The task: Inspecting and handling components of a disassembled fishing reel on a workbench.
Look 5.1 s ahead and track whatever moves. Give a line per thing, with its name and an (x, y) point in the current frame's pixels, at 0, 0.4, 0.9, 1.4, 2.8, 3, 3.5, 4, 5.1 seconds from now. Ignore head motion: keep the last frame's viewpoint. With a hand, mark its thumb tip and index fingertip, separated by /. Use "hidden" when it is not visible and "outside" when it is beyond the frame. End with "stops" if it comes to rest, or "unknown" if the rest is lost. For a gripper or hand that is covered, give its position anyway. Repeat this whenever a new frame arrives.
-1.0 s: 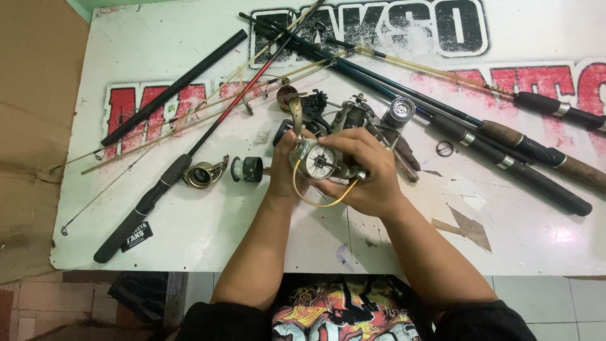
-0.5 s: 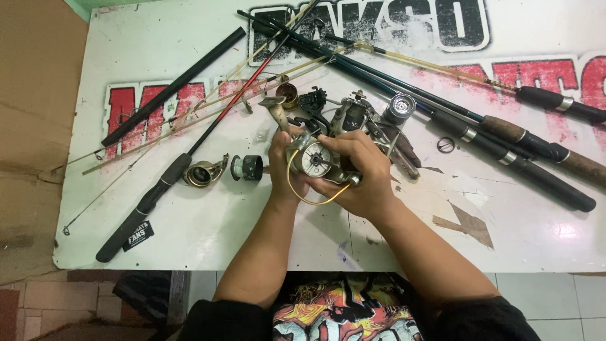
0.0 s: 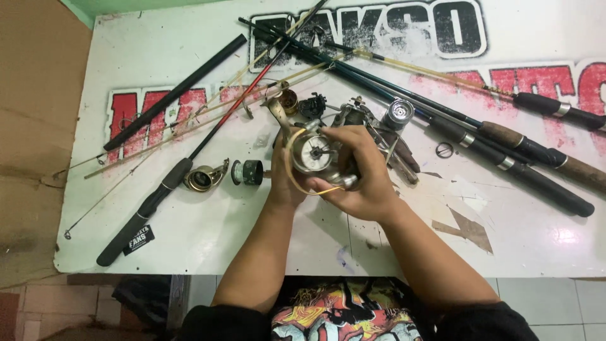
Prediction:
silver spinning reel with gold bail wire: (312, 152) (309, 151) (322, 146) (318, 156) (311, 158) (311, 158) (310, 158) (307, 162) (315, 161)
left hand: (286, 149)/(298, 131) (271, 140)/(292, 124) (295, 145)/(304, 128) (305, 161)/(301, 142) (277, 132)/(303, 134) (277, 131)/(303, 136) (277, 130)/(297, 138) (265, 133)/(299, 139) (298, 119)/(307, 128)
right hand: (307, 174)/(323, 127) (303, 175)/(318, 128) (315, 160)/(332, 125) (309, 171)/(326, 136) (306, 170)/(316, 140) (306, 169)/(318, 140) (303, 172)/(314, 139) (301, 175)/(309, 144) (309, 173)/(317, 143)

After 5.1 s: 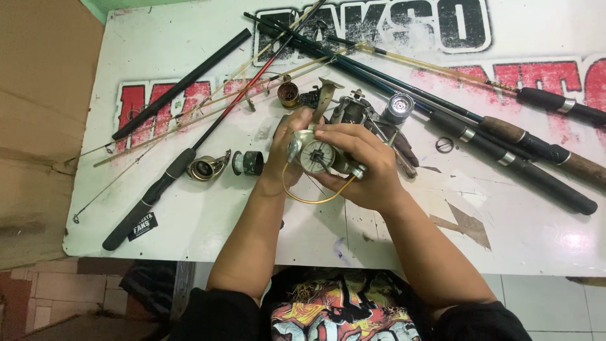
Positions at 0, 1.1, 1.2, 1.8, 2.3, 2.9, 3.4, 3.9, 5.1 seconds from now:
silver spinning reel with gold bail wire: (317, 153) (324, 149) (325, 149) (355, 115) (338, 130) (326, 147) (321, 150) (315, 136) (304, 149)
dark scrap of sandpaper: hidden hidden hidden (367, 167) (378, 145) hidden hidden (363, 155) (324, 145)
left hand: (301, 112)/(311, 121) (297, 113)/(314, 119) (297, 115)/(315, 120) (324, 143)/(324, 113) (331, 147)/(331, 108) (289, 141)/(316, 115) (298, 140)/(315, 114) (301, 130)/(321, 111) (290, 135)/(307, 129)
right hand: (311, 165)/(319, 135) (317, 160)/(338, 128) (316, 161)/(340, 128) (392, 113)/(384, 96) (334, 145)/(363, 108) (317, 156)/(343, 124) (312, 158)/(330, 129) (321, 158)/(341, 108) (324, 150)/(318, 146)

